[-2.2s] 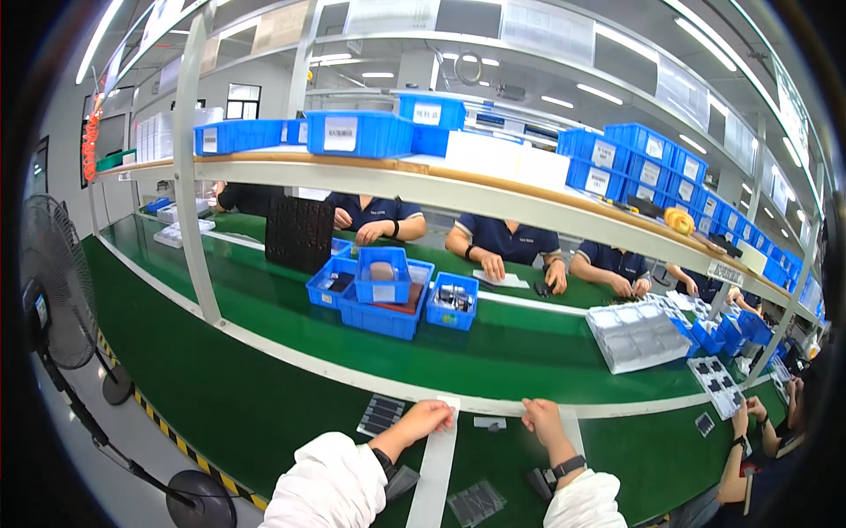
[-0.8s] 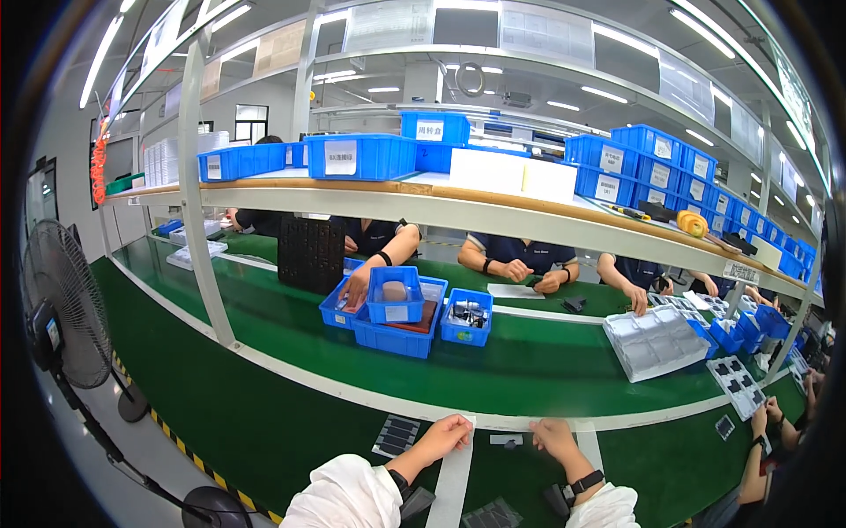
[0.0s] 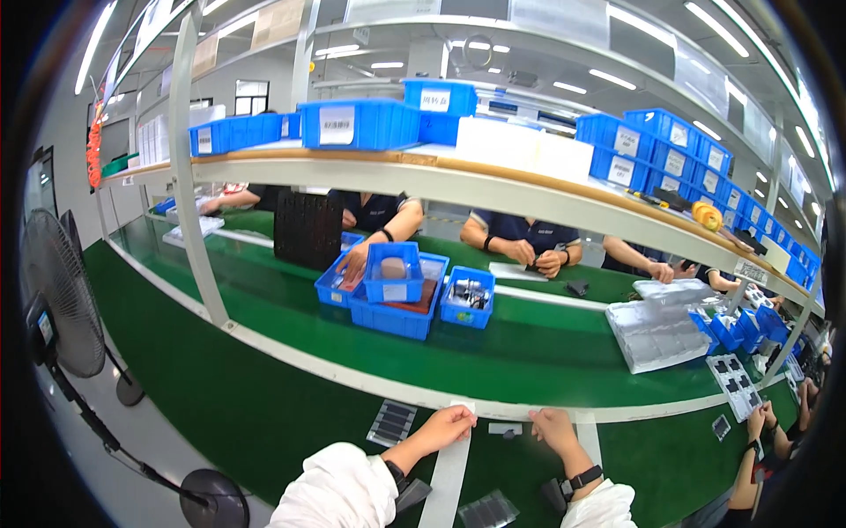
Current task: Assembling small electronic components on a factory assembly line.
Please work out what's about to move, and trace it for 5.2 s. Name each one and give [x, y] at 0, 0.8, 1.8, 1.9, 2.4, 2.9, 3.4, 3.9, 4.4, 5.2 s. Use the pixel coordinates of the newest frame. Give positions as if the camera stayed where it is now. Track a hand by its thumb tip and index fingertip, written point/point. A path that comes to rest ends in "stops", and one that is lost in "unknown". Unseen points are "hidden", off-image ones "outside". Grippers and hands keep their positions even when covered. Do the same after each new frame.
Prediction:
left hand: [473, 420]/[473, 425] [485, 413]/[483, 419] [459, 411]/[455, 420] [458, 411]/[453, 419] [462, 417]/[458, 425] [466, 418]/[463, 427] [464, 417]/[459, 427] [468, 415]/[462, 426] stops
right hand: [532, 413]/[535, 429] [548, 410]/[554, 426] [530, 399]/[531, 417] [527, 399]/[529, 417] [526, 402]/[526, 418] [528, 405]/[530, 422] [526, 402]/[528, 419] [527, 402]/[531, 419] stops

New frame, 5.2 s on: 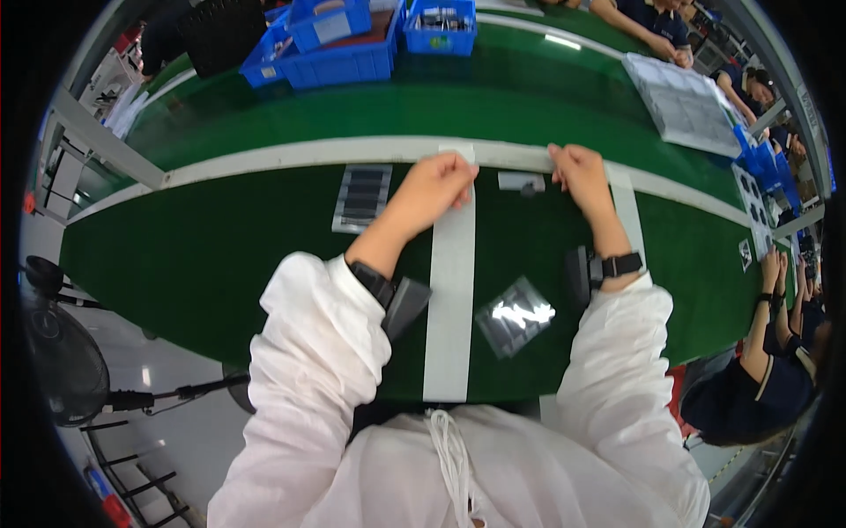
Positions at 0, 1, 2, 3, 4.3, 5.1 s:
left hand: [475, 169]/[469, 184] [476, 175]/[480, 182] [480, 182]/[487, 183] [465, 186]/[475, 185] [463, 197]/[469, 196] [460, 203]/[484, 181]
right hand: [551, 148]/[560, 173] [520, 185]/[541, 212] [481, 204]/[492, 212] [474, 243]/[473, 230] [481, 227]/[483, 224] [461, 221]/[444, 203]

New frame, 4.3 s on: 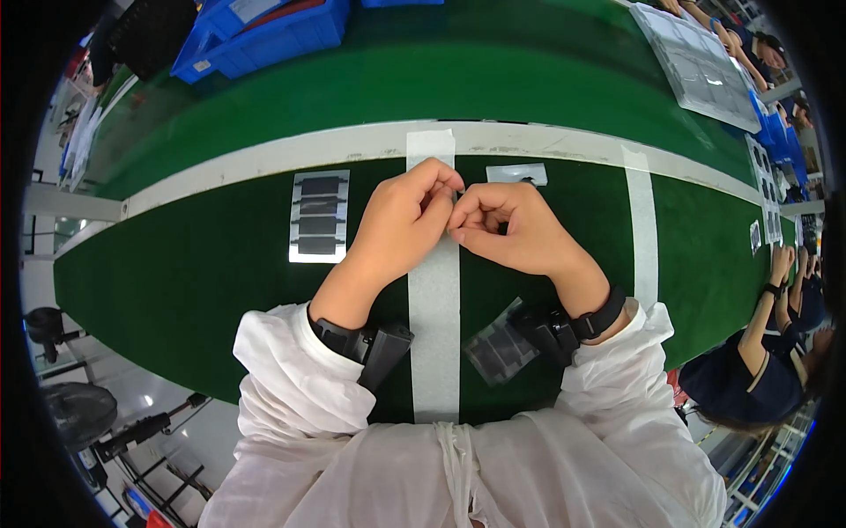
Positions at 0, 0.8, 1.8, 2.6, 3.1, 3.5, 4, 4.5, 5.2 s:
left hand: [440, 192]/[448, 190] [437, 205]/[466, 172] [435, 206]/[460, 177] [443, 213]/[464, 185] [441, 203]/[464, 170] [428, 201]/[449, 173] [435, 197]/[453, 172] [438, 197]/[461, 172] [431, 198]/[454, 171]
right hand: [465, 236]/[467, 232] [438, 228]/[416, 207] [444, 222]/[419, 213] [450, 221]/[427, 219] [448, 207]/[427, 206] [431, 210]/[414, 211] [432, 206]/[417, 210] [436, 207]/[422, 212] [437, 210]/[421, 212]

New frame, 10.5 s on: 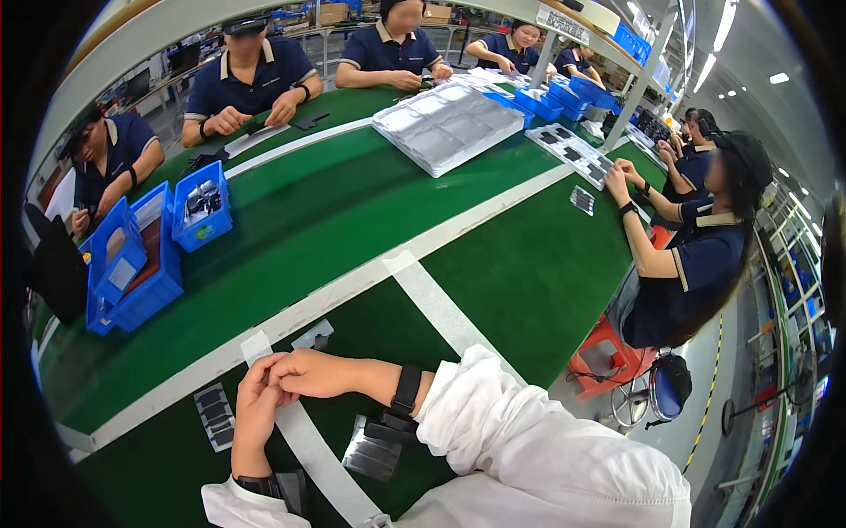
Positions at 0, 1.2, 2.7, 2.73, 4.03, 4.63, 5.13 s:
right hand: [284, 387]/[277, 397] [287, 390]/[288, 398] stops

